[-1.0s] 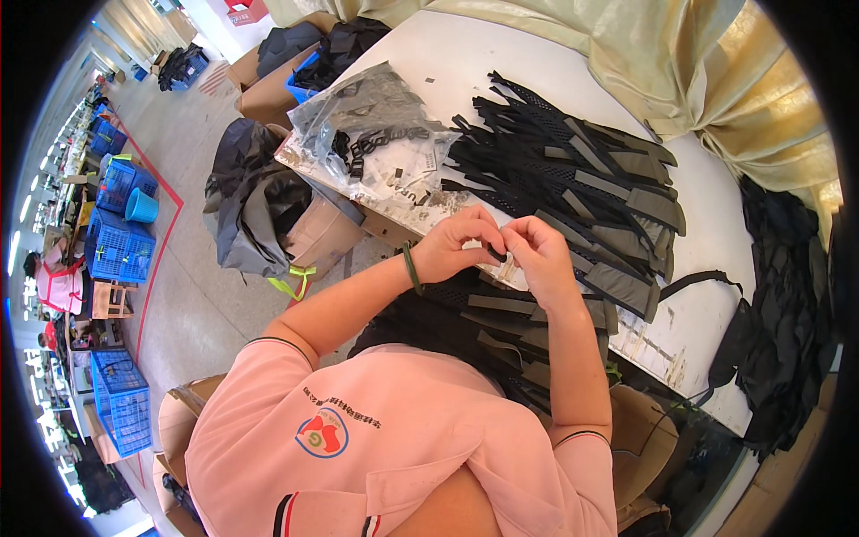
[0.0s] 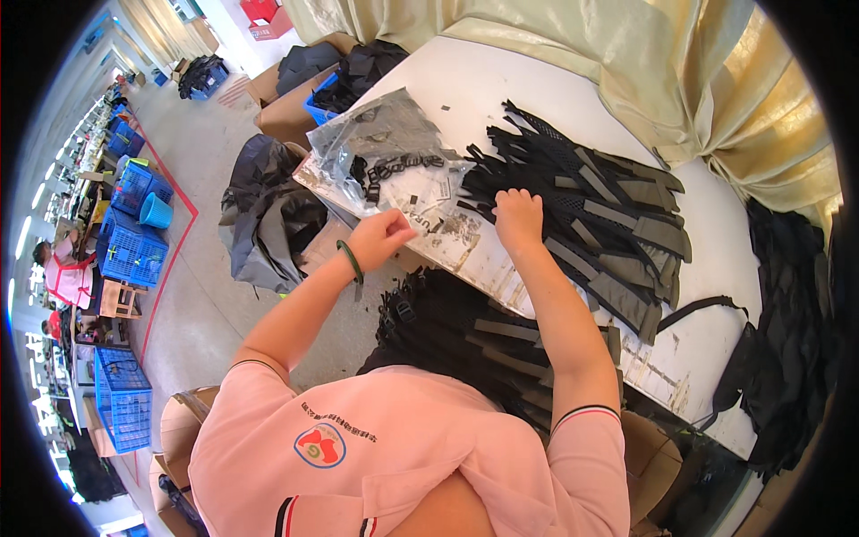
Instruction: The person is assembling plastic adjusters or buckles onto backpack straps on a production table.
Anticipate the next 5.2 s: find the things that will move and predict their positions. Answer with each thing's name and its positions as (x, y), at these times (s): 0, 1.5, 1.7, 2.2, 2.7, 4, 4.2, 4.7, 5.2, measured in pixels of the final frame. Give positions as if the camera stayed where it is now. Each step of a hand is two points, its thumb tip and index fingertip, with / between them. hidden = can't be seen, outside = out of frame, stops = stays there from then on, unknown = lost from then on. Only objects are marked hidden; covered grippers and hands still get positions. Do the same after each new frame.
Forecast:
black mesh and grey backpack strap: (569, 255) (574, 302) (575, 305) (573, 303) (580, 311) stops
black plastic buckle: hidden (417, 186) (418, 183) (404, 182) (462, 247) (486, 263) (487, 263) (489, 263) (499, 262)
left hand: (414, 235)/(403, 235) (417, 201)/(413, 187) (415, 202)/(413, 186) (410, 197)/(405, 185) (454, 241)/(471, 232) (485, 245)/(493, 252) (486, 245)/(493, 251) (490, 247)/(493, 253) (501, 248)/(497, 250)
right hand: (500, 211)/(504, 208) (479, 265)/(478, 259) (480, 270)/(476, 261) (481, 267)/(479, 262) (491, 261)/(485, 258) (497, 275)/(495, 268) (497, 278)/(497, 275) (499, 272)/(497, 264) (503, 272)/(505, 264)

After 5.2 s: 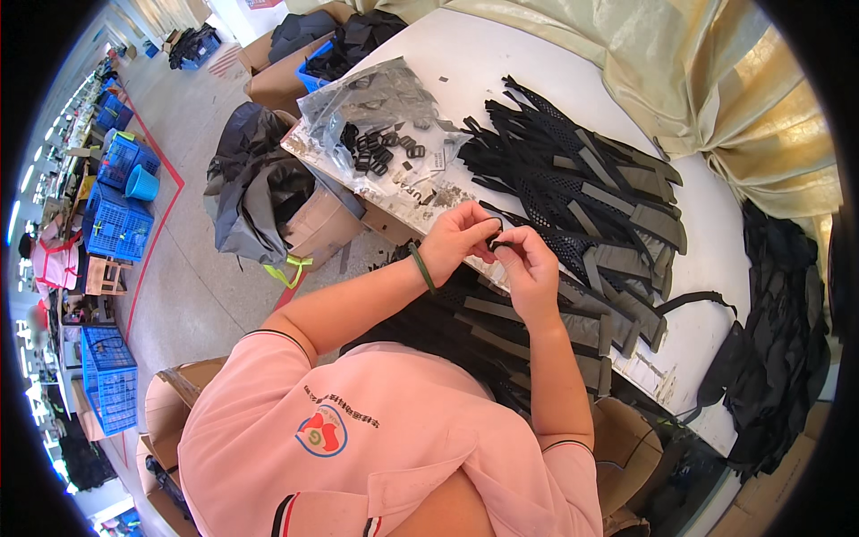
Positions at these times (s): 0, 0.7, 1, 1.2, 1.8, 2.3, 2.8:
black mesh and grey backpack strap: (574, 291) (574, 293) (574, 297) (581, 302) (514, 302) stops
black mesh and grey backpack strap: (576, 252) (576, 252) (576, 252) (576, 252) (576, 252) (558, 256) (559, 285)
black plastic buckle: (494, 239) (511, 241) (500, 247) (497, 259) (392, 281) hidden hidden
left hand: (496, 225)/(493, 227) (499, 255)/(503, 242) (495, 260)/(500, 244) (493, 269)/(497, 258) (401, 271)/(387, 272) (447, 242)/(458, 247) (459, 210)/(457, 209)
right hand: (498, 250)/(501, 241) (505, 249)/(523, 242) (515, 244)/(512, 239) (512, 246)/(506, 252) (525, 380)/(536, 360) (549, 261)/(555, 244) (595, 316)/(602, 299)

